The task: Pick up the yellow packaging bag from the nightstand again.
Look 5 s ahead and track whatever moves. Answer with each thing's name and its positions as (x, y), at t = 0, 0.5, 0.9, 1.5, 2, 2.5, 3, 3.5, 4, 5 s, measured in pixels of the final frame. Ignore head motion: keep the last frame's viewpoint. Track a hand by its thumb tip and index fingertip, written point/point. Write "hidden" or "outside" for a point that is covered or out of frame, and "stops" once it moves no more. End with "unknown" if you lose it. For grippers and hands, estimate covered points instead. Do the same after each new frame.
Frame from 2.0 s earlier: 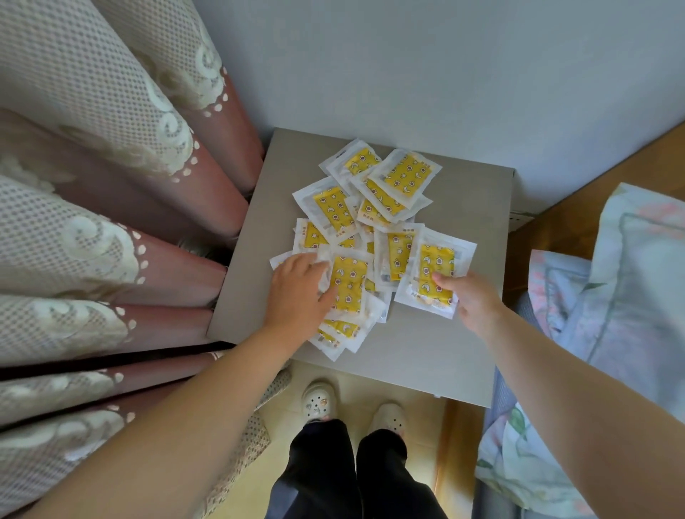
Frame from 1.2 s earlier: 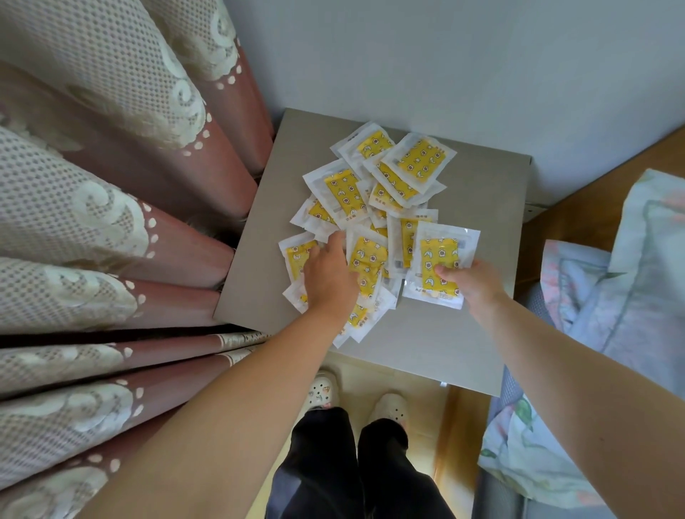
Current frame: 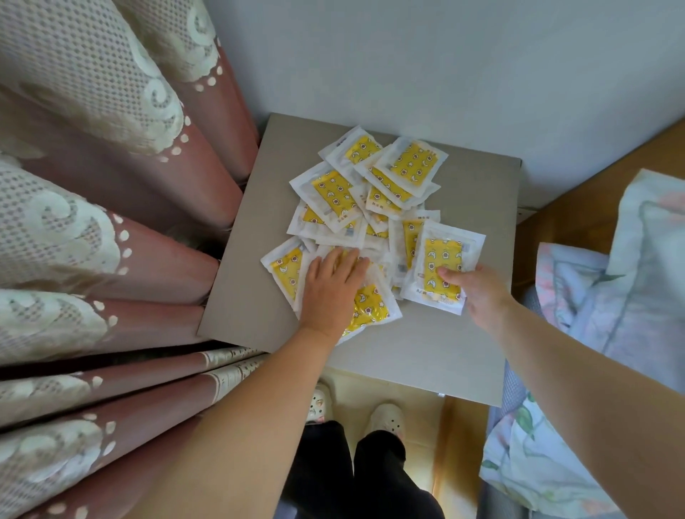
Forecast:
bunch of yellow packaging bags: (442, 266) (452, 297) (438, 323) (455, 313) (483, 312) (461, 315) (457, 318) (464, 301) (431, 308) (427, 289)
bunch of yellow packaging bags: (348, 273) (361, 275) (361, 275) (351, 280) (349, 280) (365, 332) (368, 340) (376, 292) (373, 297) (321, 259)
single yellow packaging bag: (367, 306) (369, 341) (369, 341) (379, 345) (369, 368) (368, 369) hidden hidden hidden (338, 349)
left hand: (344, 290)/(358, 267) (373, 304)/(350, 268) (376, 301)/(360, 253) (373, 373)/(376, 322) (408, 346)/(400, 276) (382, 344)/(347, 321) (372, 347)/(341, 321) (369, 283)/(364, 265) (370, 287)/(364, 276) (313, 259)/(312, 247)
right hand: (430, 271)/(437, 263) (440, 298)/(445, 291) (425, 326)/(429, 315) (441, 311)/(447, 309) (470, 311)/(475, 305) (449, 314)/(457, 309) (445, 320)/(451, 311) (451, 300)/(459, 296) (418, 310)/(422, 301) (420, 299)/(423, 289)

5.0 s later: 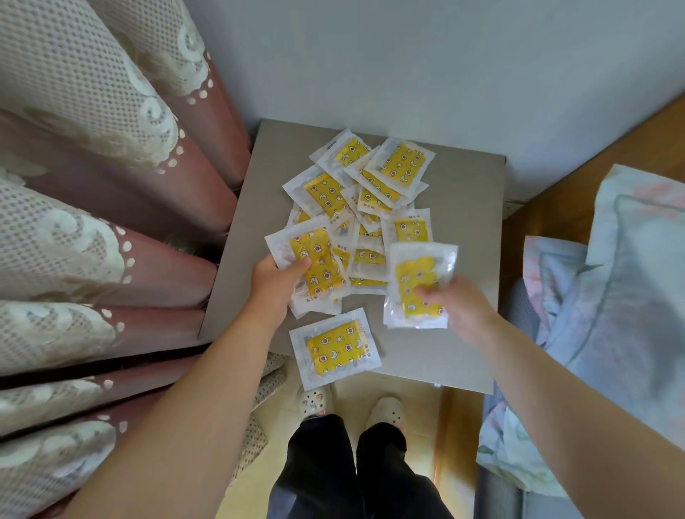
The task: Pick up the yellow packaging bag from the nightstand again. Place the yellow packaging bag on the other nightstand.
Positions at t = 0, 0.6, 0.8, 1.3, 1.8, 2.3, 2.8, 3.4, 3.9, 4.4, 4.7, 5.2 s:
bunch of yellow packaging bags: (418, 286) (327, 343) (362, 332) (442, 440) outside hidden hidden hidden hidden hidden hidden hidden
bunch of yellow packaging bags: (316, 260) (263, 281) (267, 290) (344, 377) outside outside hidden hidden hidden hidden hidden hidden
single yellow packaging bag: (335, 347) (337, 362) (370, 365) hidden hidden hidden hidden hidden hidden hidden hidden hidden
left hand: (308, 261)/(306, 249) (255, 284)/(253, 267) (254, 292)/(256, 273) (313, 378)/(337, 345) outside outside unknown
right hand: (411, 295)/(414, 286) (343, 335)/(333, 312) (364, 337)/(374, 322) (433, 432)/(426, 411) outside unknown

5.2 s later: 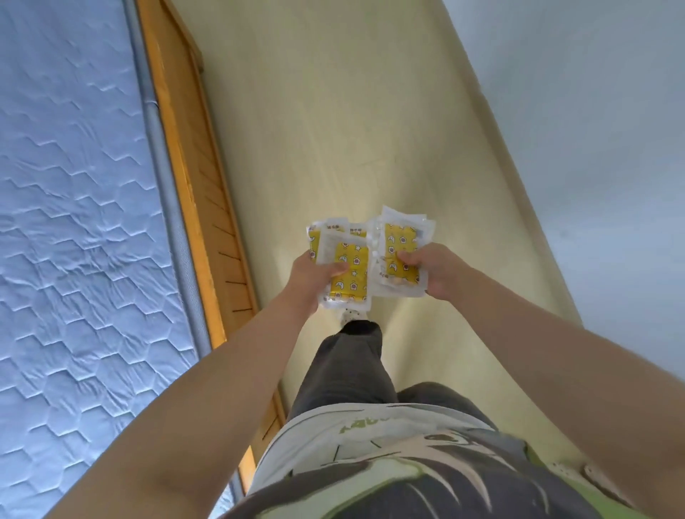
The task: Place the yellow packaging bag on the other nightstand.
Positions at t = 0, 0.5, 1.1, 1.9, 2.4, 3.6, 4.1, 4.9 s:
bunch of yellow packaging bags: (400, 253) (333, 49) outside outside outside outside outside outside
bunch of yellow packaging bags: (344, 265) (285, 55) outside outside outside outside outside outside
left hand: (350, 267)/(340, 256) (295, 55)/(286, 59) outside outside outside outside outside outside
right hand: (395, 259)/(390, 251) (321, 40)/(323, 45) outside outside outside outside outside outside

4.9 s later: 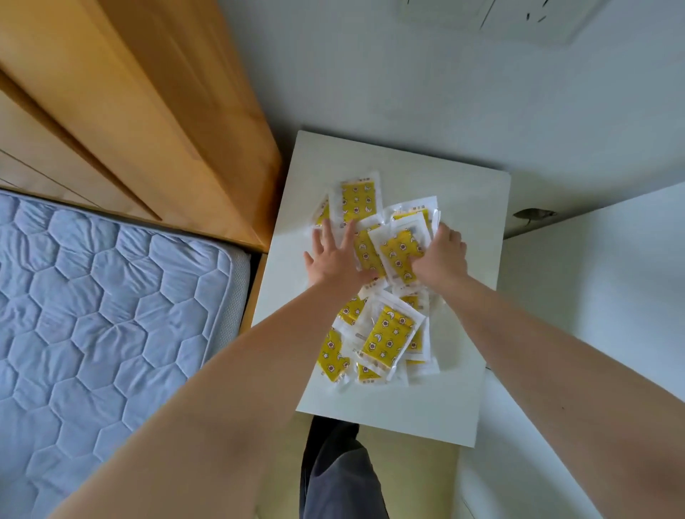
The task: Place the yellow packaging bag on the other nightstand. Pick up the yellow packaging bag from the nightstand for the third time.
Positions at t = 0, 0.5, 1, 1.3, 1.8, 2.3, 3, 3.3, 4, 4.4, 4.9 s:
left hand: (376, 269)/(349, 217) (361, 261)/(340, 219) (124, 416)/(70, 343) unknown
right hand: (415, 256)/(442, 226) (400, 265)/(435, 230) (177, 401)/(212, 319) outside unknown

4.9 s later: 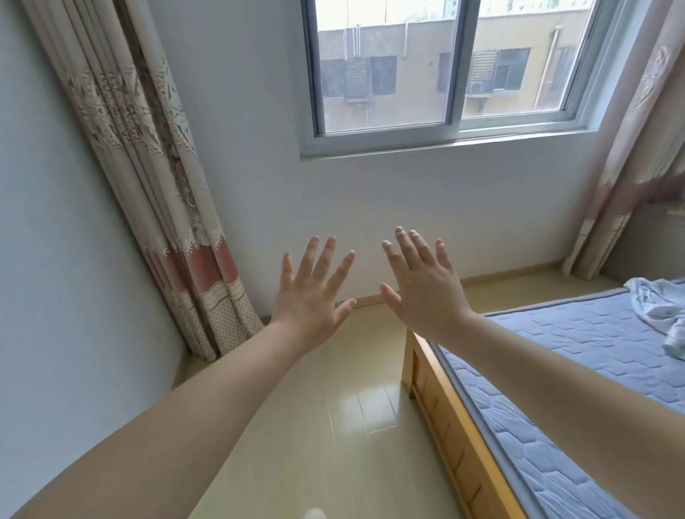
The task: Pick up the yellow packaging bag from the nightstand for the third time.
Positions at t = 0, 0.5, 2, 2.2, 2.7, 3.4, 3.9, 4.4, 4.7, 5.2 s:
left hand: (357, 294)/(351, 243) (371, 174)/(372, 145) (547, 157)/(558, 146) (588, 156)/(599, 147) (658, 162)/(666, 157) outside outside outside stops
right hand: (382, 285)/(391, 243) (379, 172)/(392, 156) (557, 152)/(575, 148) (601, 154)/(620, 149) (668, 157)/outside outside outside outside outside outside

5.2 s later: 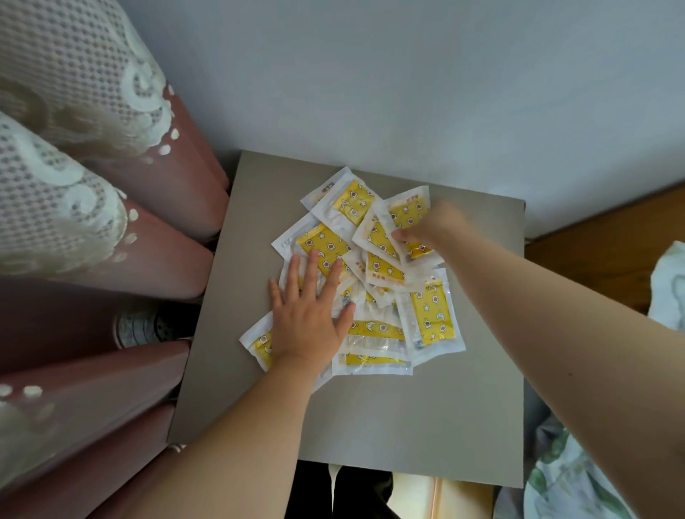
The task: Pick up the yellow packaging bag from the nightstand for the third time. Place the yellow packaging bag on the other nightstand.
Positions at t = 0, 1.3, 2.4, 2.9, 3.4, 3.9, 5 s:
small stack of yellow packaging bags: (413, 225) (446, 217) (444, 316) (495, 329) (476, 326) (476, 349) outside
small stack of yellow packaging bags: (268, 346) (268, 346) (286, 357) (418, 327) (433, 325) (440, 351) outside
left hand: (349, 298)/(332, 262) (349, 299)/(331, 261) (288, 355)/(284, 353) (407, 327)/(413, 344) (426, 331)/(415, 305) (433, 338)/(442, 326) outside
right hand: (389, 234)/(428, 220) (437, 226)/(437, 216) (431, 330)/(443, 317) (498, 339)/(487, 322) (474, 340)/(473, 326) (482, 362)/(472, 341) outside

